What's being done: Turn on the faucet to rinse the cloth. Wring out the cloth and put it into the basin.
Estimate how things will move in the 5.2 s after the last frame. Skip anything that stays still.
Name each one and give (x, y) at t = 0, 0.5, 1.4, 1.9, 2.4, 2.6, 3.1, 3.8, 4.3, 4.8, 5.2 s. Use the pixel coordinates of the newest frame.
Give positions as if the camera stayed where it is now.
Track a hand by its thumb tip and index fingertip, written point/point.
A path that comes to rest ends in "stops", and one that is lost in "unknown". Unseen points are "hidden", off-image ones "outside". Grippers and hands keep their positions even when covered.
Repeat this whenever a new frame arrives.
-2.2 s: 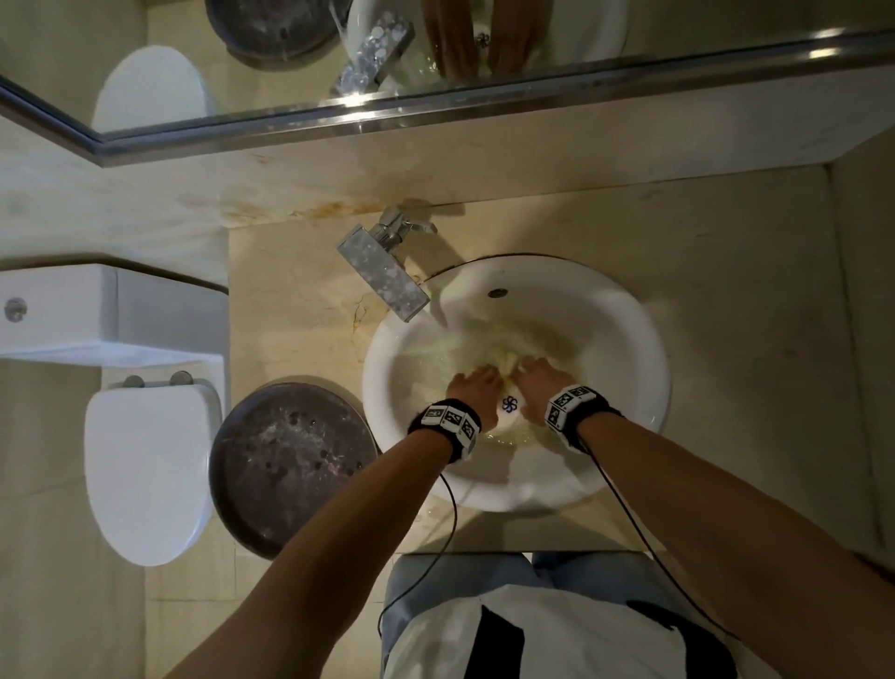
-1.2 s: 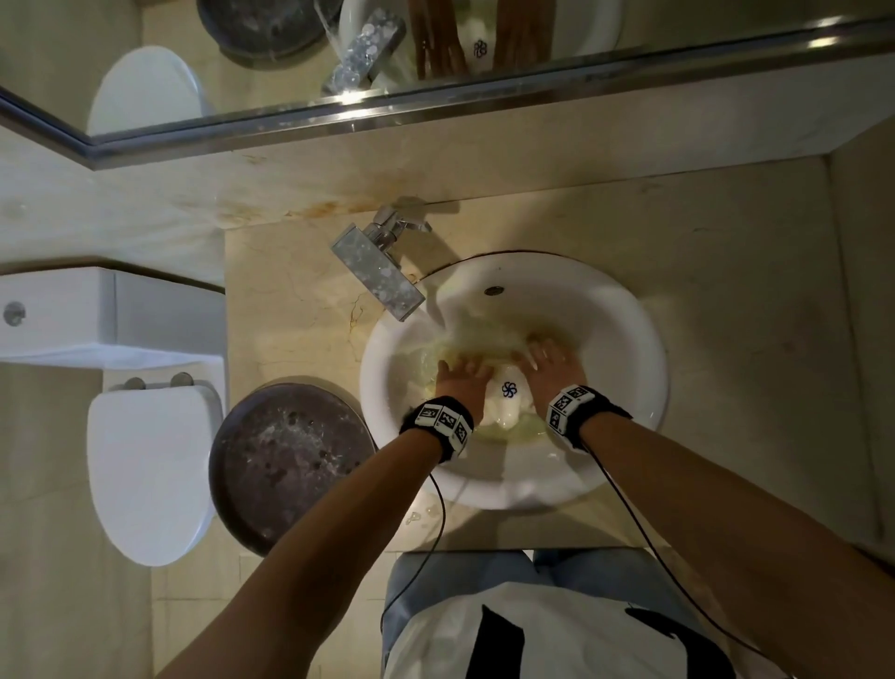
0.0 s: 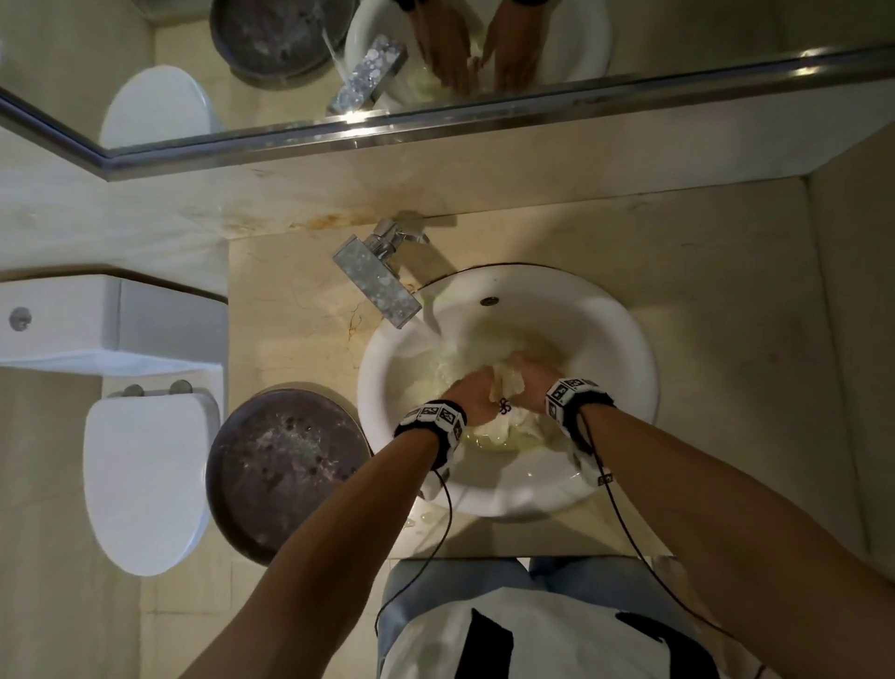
pale yellow cloth: (506, 410) (497, 402) (498, 410) (483, 404) (504, 401) (508, 402) (520, 419) (530, 409) (519, 376) (499, 397) (509, 404)
chrome faucet lever: (376, 280) (376, 280) (376, 280) (376, 280) (362, 265) (362, 269) (363, 302) stops
left hand: (490, 402)/(491, 378) (467, 377)/(471, 364) (479, 403)/(486, 383) (441, 272)/(448, 240) (419, 266)/(425, 248) (422, 286)/(426, 254) (468, 368)/(475, 329) (520, 362)/(500, 380) (494, 352)/(486, 356) (471, 371)/(474, 371) (467, 360)/(462, 367)
right hand: (508, 399)/(515, 354) (525, 375)/(528, 352) (522, 395)/(511, 384) (496, 392)/(488, 367) (529, 396)/(529, 383) (543, 385)/(541, 375) (532, 382)/(532, 373) (562, 346)/(571, 356) (553, 360)/(548, 321) (546, 411)/(546, 374) (547, 368)/(599, 382)

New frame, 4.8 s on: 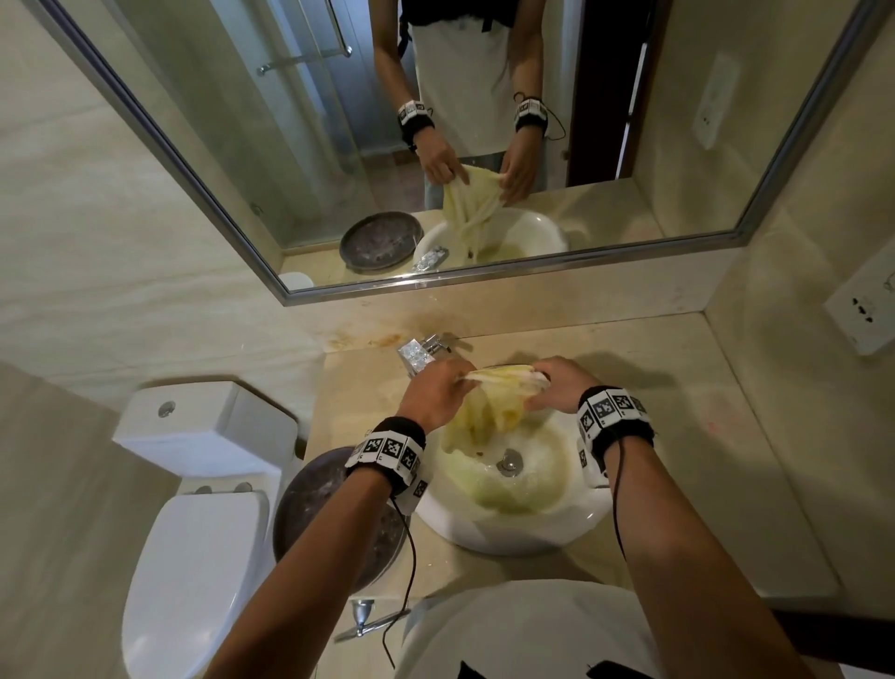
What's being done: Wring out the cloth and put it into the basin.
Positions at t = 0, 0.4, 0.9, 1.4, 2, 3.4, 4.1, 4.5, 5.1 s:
pale yellow cloth: (494, 399) (496, 390) (499, 372) (532, 359) (539, 359) (522, 357) (495, 361) (482, 365) (480, 363)
left hand: (476, 378)/(479, 383) (473, 368)/(471, 378) (471, 408)/(464, 404) (448, 427)/(457, 435) (522, 354)/(525, 334) (471, 385)/(477, 372) (491, 344)/(492, 339) (483, 332)/(484, 326) (479, 313)/(478, 312)
right hand: (523, 409)/(521, 387) (512, 360)/(538, 364) (499, 312)/(507, 330) (555, 280)/(550, 287) (532, 293)/(530, 301) (554, 273)/(548, 277) (499, 299)/(498, 311) (488, 314)/(480, 325) (490, 312)/(477, 314)

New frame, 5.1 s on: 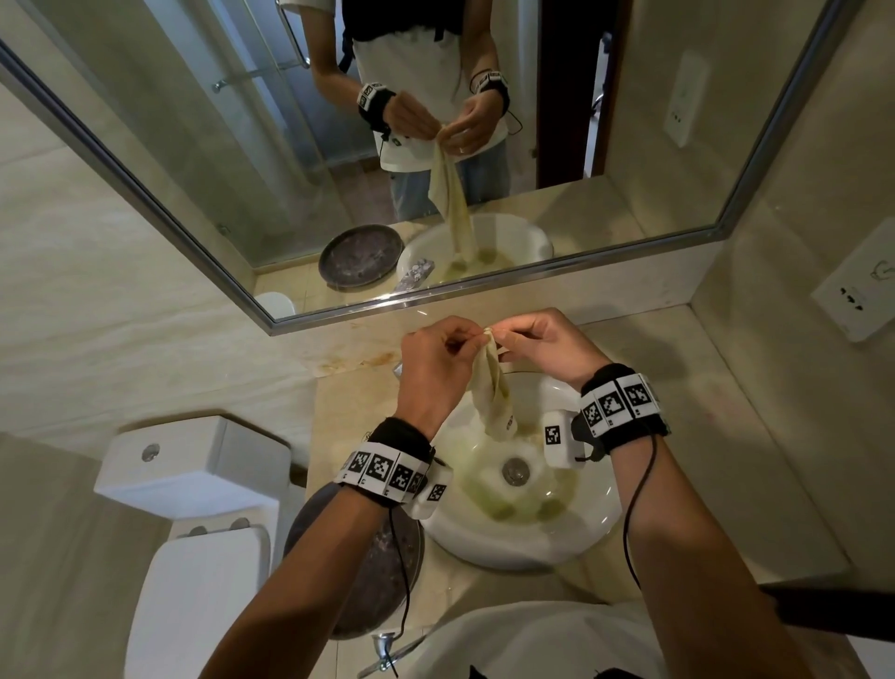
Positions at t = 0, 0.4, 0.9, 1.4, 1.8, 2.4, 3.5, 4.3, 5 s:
pale yellow cloth: (491, 386) (494, 387) (508, 371) (501, 351) (485, 345) (494, 363) (510, 393) (499, 386) (505, 382)
left hand: (486, 336)/(484, 335) (490, 334)/(480, 337) (500, 375)/(487, 371) (448, 343)/(453, 339) (438, 328)/(442, 327) (428, 343)/(440, 351) (474, 394)/(473, 398) (453, 372)/(456, 355) (490, 359)/(492, 354)
right hand: (496, 333)/(482, 336) (495, 335)/(488, 341) (506, 316)/(497, 320) (529, 296)/(521, 289) (525, 292)/(519, 282) (526, 292)/(519, 284) (521, 340)/(511, 340) (520, 336)/(512, 344) (500, 338)/(492, 337)

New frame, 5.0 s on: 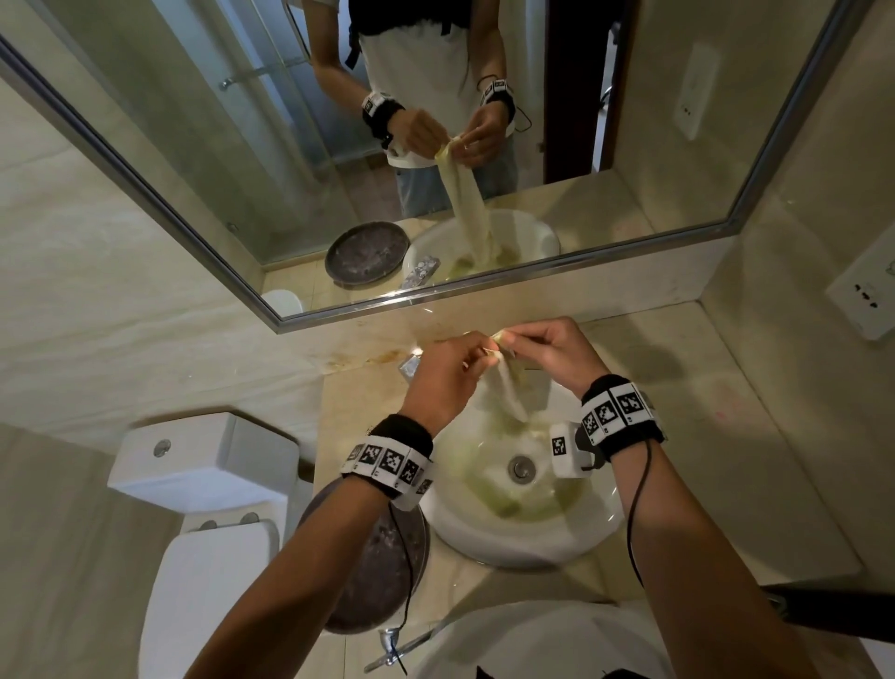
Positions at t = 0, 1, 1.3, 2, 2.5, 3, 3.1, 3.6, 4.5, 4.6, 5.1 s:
pale yellow cloth: (509, 381) (508, 378) (526, 368) (513, 371) (518, 355) (532, 347) (538, 349) (542, 352) (525, 353) (521, 358) (495, 361)
left hand: (494, 357)/(496, 352) (508, 321)/(490, 334) (510, 330)/(495, 327) (513, 385)/(482, 335) (525, 417)/(515, 408) (508, 431)/(507, 431) (505, 433)/(505, 432) (500, 425)/(496, 434) (475, 401)/(478, 395) (469, 403)/(472, 397) (494, 347)/(498, 361)
right hand: (504, 337)/(497, 336) (507, 343)/(507, 339) (522, 324)/(520, 311) (496, 332)/(489, 314) (509, 305)/(521, 288) (532, 290)/(550, 280) (545, 290)/(562, 284) (580, 286)/(589, 285) (564, 264)/(563, 272) (568, 269)/(564, 280) (494, 310)/(480, 313)

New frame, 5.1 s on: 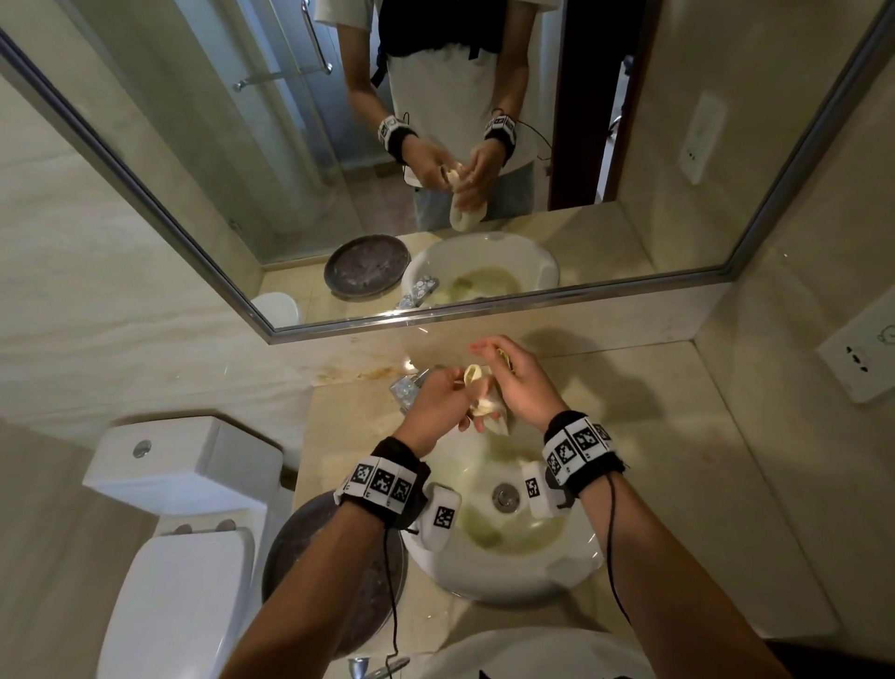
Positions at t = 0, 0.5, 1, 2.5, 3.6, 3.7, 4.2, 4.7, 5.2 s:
pale yellow cloth: (485, 396) (486, 394) (504, 378) (488, 421) (502, 440) (499, 443) (483, 443) (490, 443) (501, 447)
left hand: (486, 383)/(489, 397) (468, 358)/(481, 386) (464, 377)/(474, 365) (499, 462)/(492, 419) (504, 470)/(498, 457) (486, 467)/(488, 444) (480, 480)/(488, 464) (500, 477)/(491, 454) (501, 475)/(486, 455)
right hand: (488, 346)/(474, 347) (478, 348)/(458, 347) (490, 346)/(492, 340) (491, 348)/(498, 383) (475, 395)/(505, 397) (476, 400)/(506, 398) (470, 372)/(501, 402) (486, 392)/(499, 405) (502, 406)/(507, 420)

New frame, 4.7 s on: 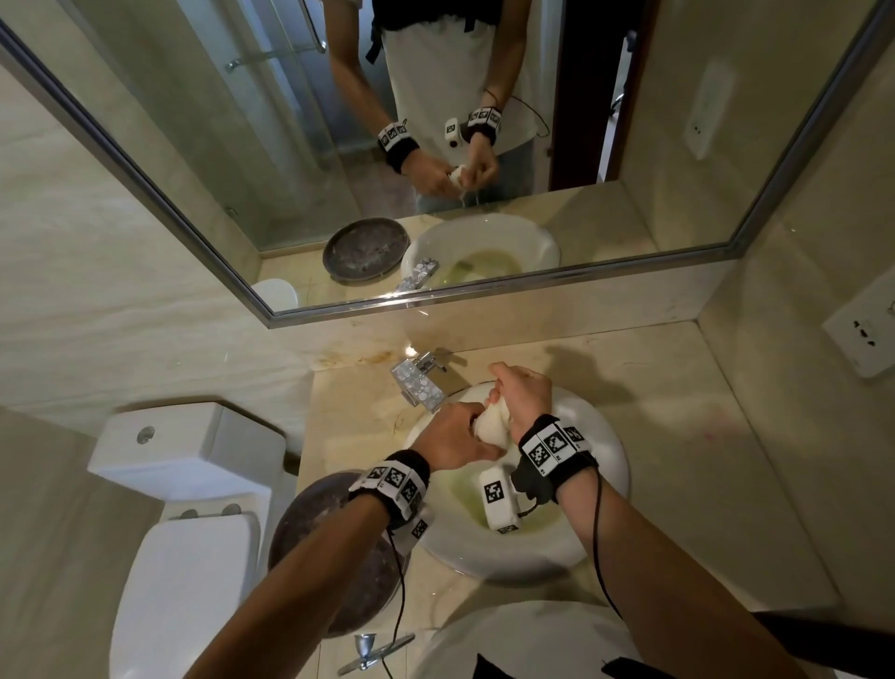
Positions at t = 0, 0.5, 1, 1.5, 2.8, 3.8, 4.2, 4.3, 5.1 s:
pale yellow cloth: (492, 423) (504, 427) (492, 426) (494, 429) (483, 412) (484, 422) (502, 446) (505, 449) (491, 429)
left hand: (503, 456)/(494, 434) (504, 454)/(489, 435) (493, 459)/(498, 428) (502, 464)/(499, 443) (485, 441)/(498, 420) (488, 455)/(482, 441) (507, 471)/(496, 458) (509, 471)/(496, 463) (484, 459)/(471, 444)
right hand: (488, 372)/(501, 385) (505, 386)/(510, 399) (476, 352)/(503, 382) (484, 362)/(500, 388) (471, 326)/(507, 371) (475, 360)/(480, 390) (517, 397)/(518, 410) (526, 408)/(523, 415) (506, 386)/(497, 406)

